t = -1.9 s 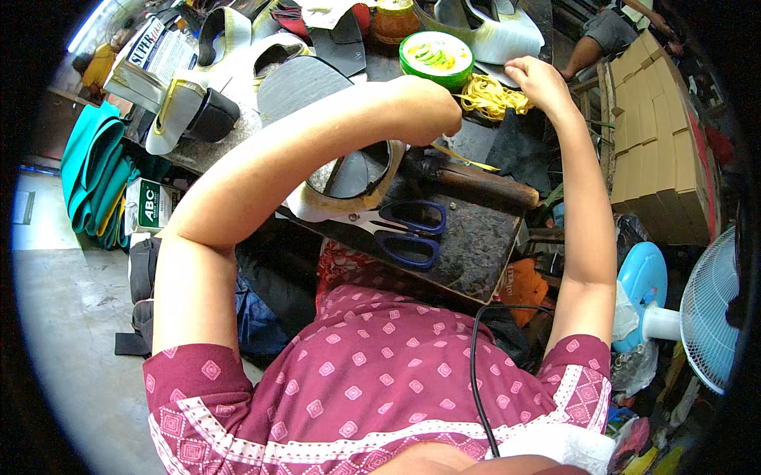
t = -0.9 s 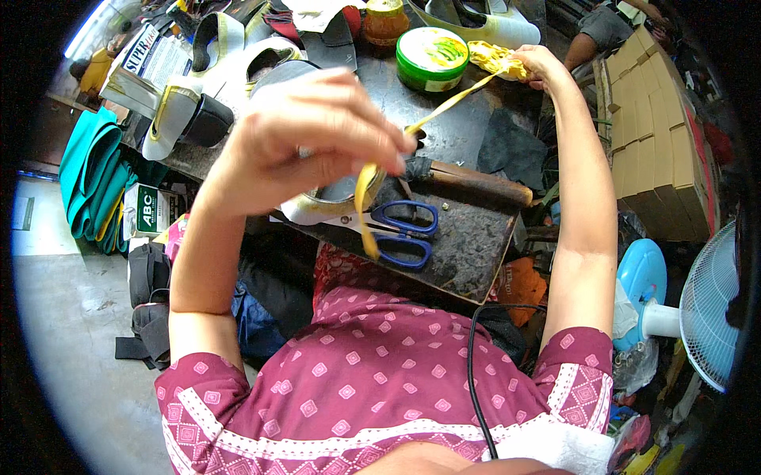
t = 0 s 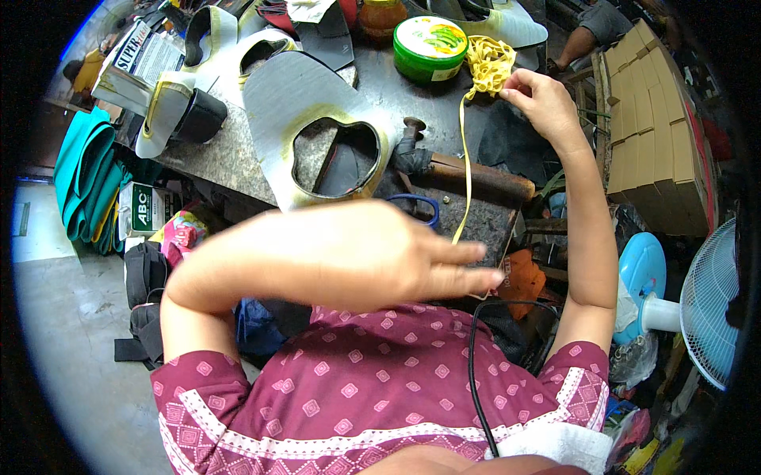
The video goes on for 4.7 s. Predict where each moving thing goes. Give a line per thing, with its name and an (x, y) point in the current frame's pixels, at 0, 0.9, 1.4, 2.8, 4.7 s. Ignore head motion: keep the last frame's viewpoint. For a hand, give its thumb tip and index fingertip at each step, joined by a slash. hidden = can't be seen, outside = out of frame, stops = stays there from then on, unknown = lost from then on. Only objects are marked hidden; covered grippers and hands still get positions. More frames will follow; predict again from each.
yellow tape strip with tangled bundle: (487, 65) (507, 67) (510, 73) (519, 92) (530, 117)
left hand: (416, 285)/(484, 272) (503, 60)/(505, 52) (468, 69)/(472, 64) (477, 69)/(475, 64) (501, 80)/(517, 58)
right hand: (503, 88)/(511, 86) (523, 70)/(515, 77) (541, 82)/(534, 87) (571, 146)/(559, 152) (665, 252)/(649, 262)

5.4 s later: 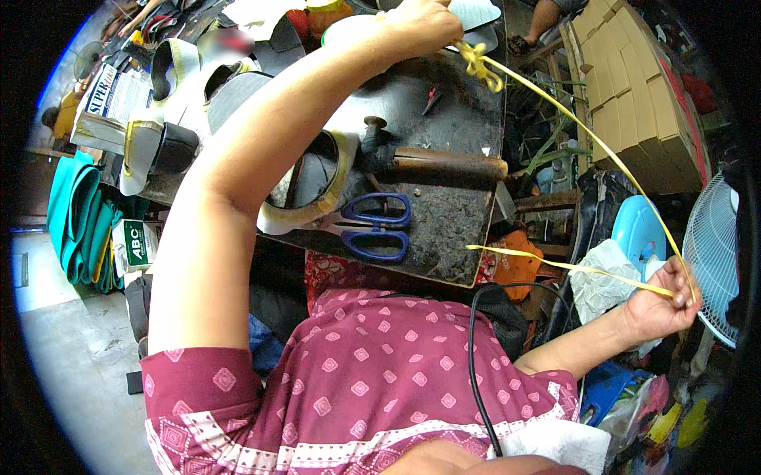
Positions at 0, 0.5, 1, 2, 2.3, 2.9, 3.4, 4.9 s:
yellow tape strip with tangled bundle: (485, 69) (498, 118) (492, 128) (427, 98) (359, 107) (380, 97) (389, 51) (447, 135)
left hand: (435, 43)/(428, 39) (450, 58)/(459, 47) (512, 251)/(486, 253) (274, 384)/(278, 376) (269, 381)/(275, 371) (173, 420)/(183, 413) (129, 429)/(134, 433) (279, 270)/(290, 272)
right hand: (696, 301)/(681, 310) (708, 345)/(708, 323) (452, 337)/(457, 323) (467, 65)/(476, 72) (417, 65)/(448, 94) (437, 76)/(437, 70) outside (633, 12)/(623, 7)

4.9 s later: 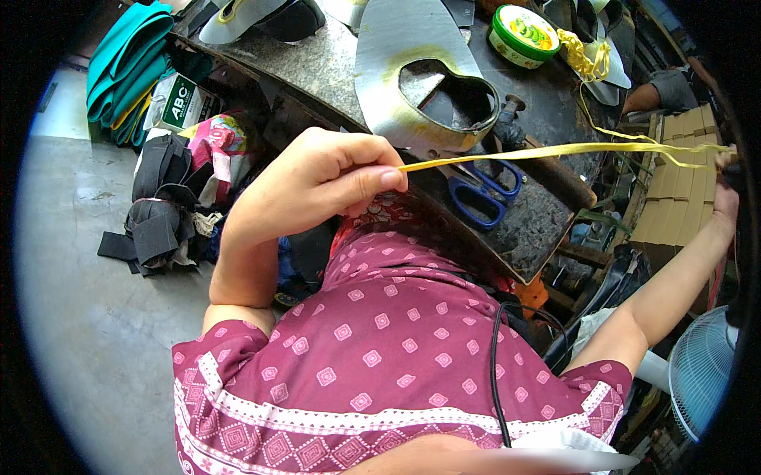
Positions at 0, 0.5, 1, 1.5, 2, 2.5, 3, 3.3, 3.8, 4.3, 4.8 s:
yellow tape strip with tangled bundle: (565, 150) (469, 152) (484, 167) (517, 133) (441, 78) (436, 86) (440, 94) (439, 101) (437, 99) (430, 104) (428, 115)
left hand: (399, 176)/(402, 186) (457, 167)/(448, 160) (445, 168)/(441, 158) (464, 155)/(470, 108) (418, 88)/(424, 64) (420, 90)/(428, 78) (415, 103)/(416, 88) (427, 116)/(421, 99) (415, 115)/(402, 106) (418, 121)/(406, 113) (420, 128)/(409, 114)
right hand: (727, 147)/(721, 139) (480, 150)/(468, 131) (495, 164)/(481, 130) (528, 141)/(520, 135) (456, 82)/(459, 74) (446, 89)/(450, 81) (461, 90)/(460, 89) (450, 97)/(454, 94) (456, 96)/(455, 96) (443, 96)/(449, 89) (436, 116)/(435, 113)

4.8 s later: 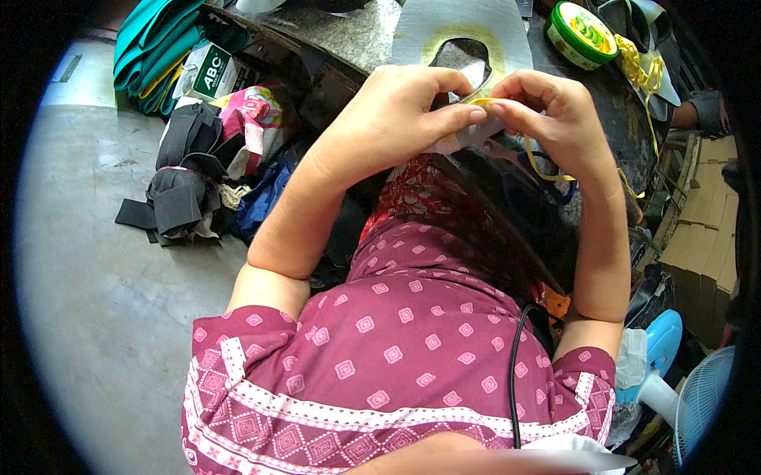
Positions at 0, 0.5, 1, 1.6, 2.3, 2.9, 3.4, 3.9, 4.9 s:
yellow tape strip with tangled bundle: (483, 103) (474, 114) (472, 119) (469, 133) (471, 132) (460, 143) (473, 125) (476, 90) (481, 113)
grey shoe upper: (464, 47) (456, 70) (454, 70) (451, 73) (457, 100) (451, 112) (436, 109) (482, 50) (478, 85)
left hand: (475, 116)/(462, 100) (457, 139)/(467, 107) (458, 148)/(467, 112) (418, 150)/(445, 118) (458, 162)/(462, 137) (457, 177)/(467, 135) (453, 136)/(446, 121) (438, 90)/(446, 56) (452, 120)/(468, 77)
right hand: (492, 105)/(491, 102) (498, 97)/(499, 88) (489, 98)/(495, 87) (491, 135)/(479, 94) (498, 120)/(495, 110) (481, 125)/(480, 115) (483, 139)/(482, 110) (509, 102)/(510, 85) (513, 114)/(514, 104)

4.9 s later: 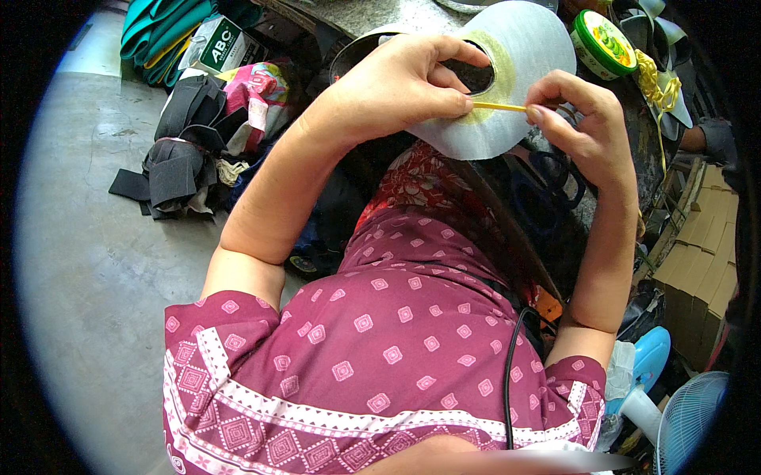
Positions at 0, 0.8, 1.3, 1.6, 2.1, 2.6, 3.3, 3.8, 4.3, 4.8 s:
yellow tape strip with tangled bundle: (497, 107) (496, 111) (506, 112) (512, 110) (514, 82) (523, 98) (534, 114) (526, 114) (560, 130) (504, 134)
grey shoe upper: (499, 77) (507, 80) (515, 78) (516, 77) (517, 63) (508, 89) (517, 102) (509, 105) (536, 110) (495, 123)
left hand: (467, 110)/(486, 70) (482, 123)/(490, 102) (490, 120)/(484, 113) (502, 121)/(488, 114) (478, 62)/(478, 44) (492, 104)/(487, 82) (515, 111)/(510, 92) (504, 121)/(498, 101) (530, 126)/(526, 103) (480, 142)/(476, 119)
right hand: (529, 112)/(531, 103) (516, 109)/(523, 98) (518, 110)/(526, 98) (517, 111)/(526, 97) (541, 101)/(546, 89) (547, 95)/(548, 83) (550, 124)/(556, 113) (536, 106)/(543, 93) (545, 137)/(564, 116) (531, 130)/(533, 118)

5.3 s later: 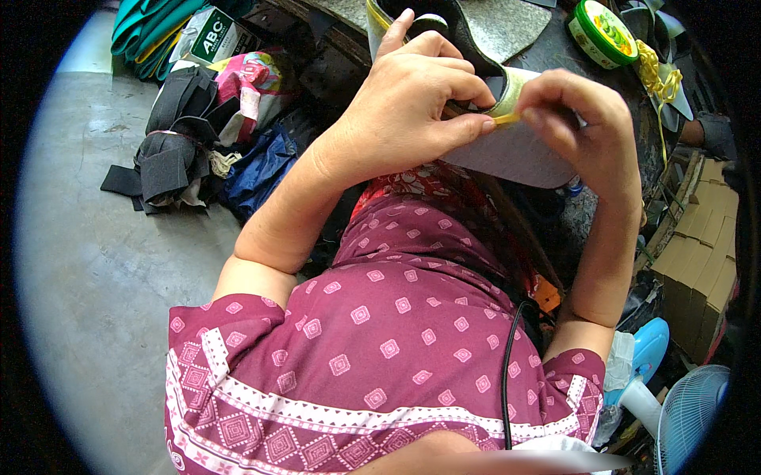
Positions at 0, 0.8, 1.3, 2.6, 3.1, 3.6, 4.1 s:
yellow tape strip with tangled bundle: (505, 119) (504, 112) (505, 114) (572, 143) (498, 89) (509, 95) (505, 97)
grey shoe upper: (497, 109) (493, 120) (479, 127) (541, 151) (464, 114) (480, 124) (477, 129)
left hand: (484, 127)/(478, 110) (490, 129)/(478, 116) (489, 128)/(474, 110) (533, 128)/(535, 107) (466, 98)/(465, 70) (487, 109)/(493, 92) (492, 116)/(490, 108)
right hand: (525, 111)/(524, 97) (519, 104)/(525, 92) (511, 126)/(517, 93) (576, 144)/(578, 116) (533, 91)/(532, 84) (535, 84)/(534, 76) (519, 89)/(522, 78)

